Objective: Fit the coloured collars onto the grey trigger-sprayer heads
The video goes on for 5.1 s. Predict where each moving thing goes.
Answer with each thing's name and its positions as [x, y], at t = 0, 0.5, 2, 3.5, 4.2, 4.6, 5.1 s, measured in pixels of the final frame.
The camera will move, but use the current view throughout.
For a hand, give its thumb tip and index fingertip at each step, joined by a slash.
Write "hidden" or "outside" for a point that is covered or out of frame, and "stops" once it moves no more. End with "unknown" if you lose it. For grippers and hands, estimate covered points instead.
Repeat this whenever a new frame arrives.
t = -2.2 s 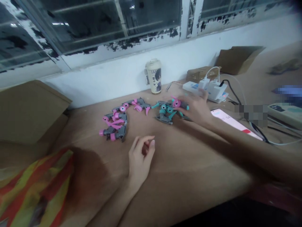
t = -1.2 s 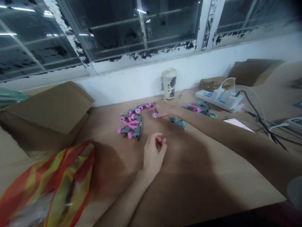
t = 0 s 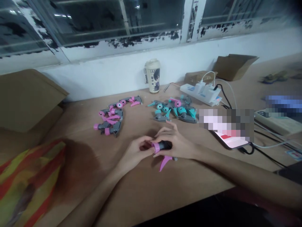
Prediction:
grey sprayer head with pink collar and trigger: [164, 151] [165, 154] [165, 156] [170, 150] stops
small white gasket disc: hidden hidden hidden hidden [160, 150] [158, 147] [155, 143]
left hand: [157, 149]/[157, 144] [159, 151]/[158, 147] [160, 155]/[159, 150] [154, 149]/[162, 147] [152, 147]/[160, 150] [156, 152]/[159, 152] [155, 152]/[160, 154]
right hand: [156, 157]/[155, 147] [157, 158]/[155, 150] [156, 164]/[155, 153] [161, 158]/[160, 146] [163, 161]/[160, 149] stops

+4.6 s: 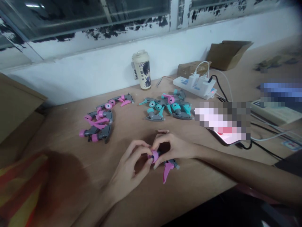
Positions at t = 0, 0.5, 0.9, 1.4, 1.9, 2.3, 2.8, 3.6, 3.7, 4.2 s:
grey sprayer head with pink collar and trigger: [164, 161] [164, 160] [159, 149] [160, 156] [159, 159] [160, 159] [159, 156] [159, 157] [160, 158] [158, 155]
small white gasket disc: [150, 153] [147, 149] [145, 146] [149, 149] [150, 154] [150, 154] hidden hidden hidden hidden
left hand: [149, 159]/[152, 159] [148, 158]/[154, 160] [136, 151]/[143, 149] [143, 154]/[151, 151] [146, 154]/[150, 152] [148, 157]/[151, 152] [147, 154]/[148, 154] stops
right hand: [157, 168]/[153, 156] [156, 169]/[152, 156] [153, 153]/[151, 140] [153, 161]/[149, 146] [152, 165]/[148, 150] [152, 164]/[149, 151] [151, 164]/[147, 150] [151, 164]/[147, 150] [151, 165]/[147, 152] [150, 159]/[146, 150]

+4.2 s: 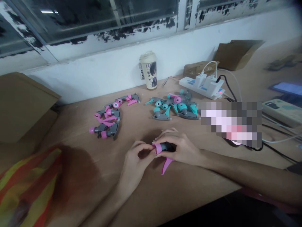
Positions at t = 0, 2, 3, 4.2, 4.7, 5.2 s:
grey sprayer head with pink collar and trigger: [165, 152] hidden hidden [165, 107] stops
grey sprayer head with pink collar and trigger: [111, 131] [111, 131] [149, 131] [156, 140] [158, 141] [158, 139]
left hand: [154, 151]/[155, 153] [143, 145]/[147, 144] [141, 141]/[140, 138] [152, 148]/[151, 143] [151, 148]/[151, 141] [149, 147]/[151, 147]
right hand: [157, 155]/[153, 146] [137, 115]/[138, 110] [145, 139]/[142, 131] [153, 149]/[151, 146] [153, 148]/[152, 145] [154, 146]/[152, 142]

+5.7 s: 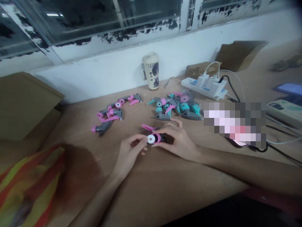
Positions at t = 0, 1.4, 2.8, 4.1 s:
grey sprayer head with pink collar and trigger: [103, 127] [103, 127] [103, 127] [121, 130]
left hand: [147, 139]/[149, 143] [151, 145]/[153, 143] [140, 138]/[148, 137] [128, 129]/[121, 129]
right hand: [155, 145]/[154, 135] [154, 148]/[154, 140] [154, 146]/[153, 136] [169, 117]/[172, 96]

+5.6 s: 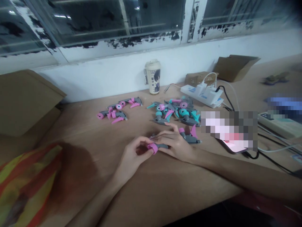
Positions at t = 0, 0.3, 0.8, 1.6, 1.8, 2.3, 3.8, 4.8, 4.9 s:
grey sprayer head with pink collar and trigger: [159, 146] [158, 145] [157, 143] [160, 134] [160, 137] [159, 140] [156, 140] [180, 138] [177, 134]
small white gasket disc: hidden hidden hidden [139, 133] [149, 139] [152, 143] hidden [179, 139] [177, 134]
left hand: [153, 150]/[152, 145] [153, 149]/[152, 145] [149, 147]/[148, 143] [136, 136]/[137, 138] [145, 140]/[146, 143] [147, 146]/[144, 147] [149, 146]/[149, 145] [151, 147]/[153, 148] [152, 147]/[153, 148]
right hand: [157, 148]/[153, 146] [156, 146]/[153, 146] [155, 145]/[153, 144] [157, 139]/[156, 132] [156, 143]/[154, 135] [155, 147]/[153, 139] [155, 143]/[154, 141] [183, 142]/[178, 134] [180, 139]/[176, 130]

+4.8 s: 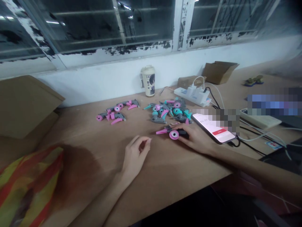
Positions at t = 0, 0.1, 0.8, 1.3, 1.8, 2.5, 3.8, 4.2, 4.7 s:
grey sprayer head with pink collar and trigger: [175, 132] [172, 129] [157, 123] [157, 123] [157, 123] [157, 123] [157, 123] [155, 124] [157, 124]
grey sprayer head with pink collar and trigger: [118, 117] [118, 117] [118, 117] [124, 118] [160, 128] [162, 138] [162, 137] [163, 141] [163, 141]
left hand: [150, 142]/[151, 143] [150, 142]/[151, 144] [115, 127]/[110, 123] [120, 122]/[121, 124] [148, 133]/[150, 131] [156, 140]/[156, 134] [153, 142]/[154, 136] [154, 146]/[158, 142] [154, 147]/[158, 142]
right hand: [178, 137]/[173, 130] [175, 134]/[171, 127] [170, 131]/[159, 122] [152, 136]/[149, 121] [161, 131]/[157, 130] [158, 142]/[155, 136] [164, 146]/[155, 131] [155, 130]/[154, 122] [160, 125]/[158, 121]

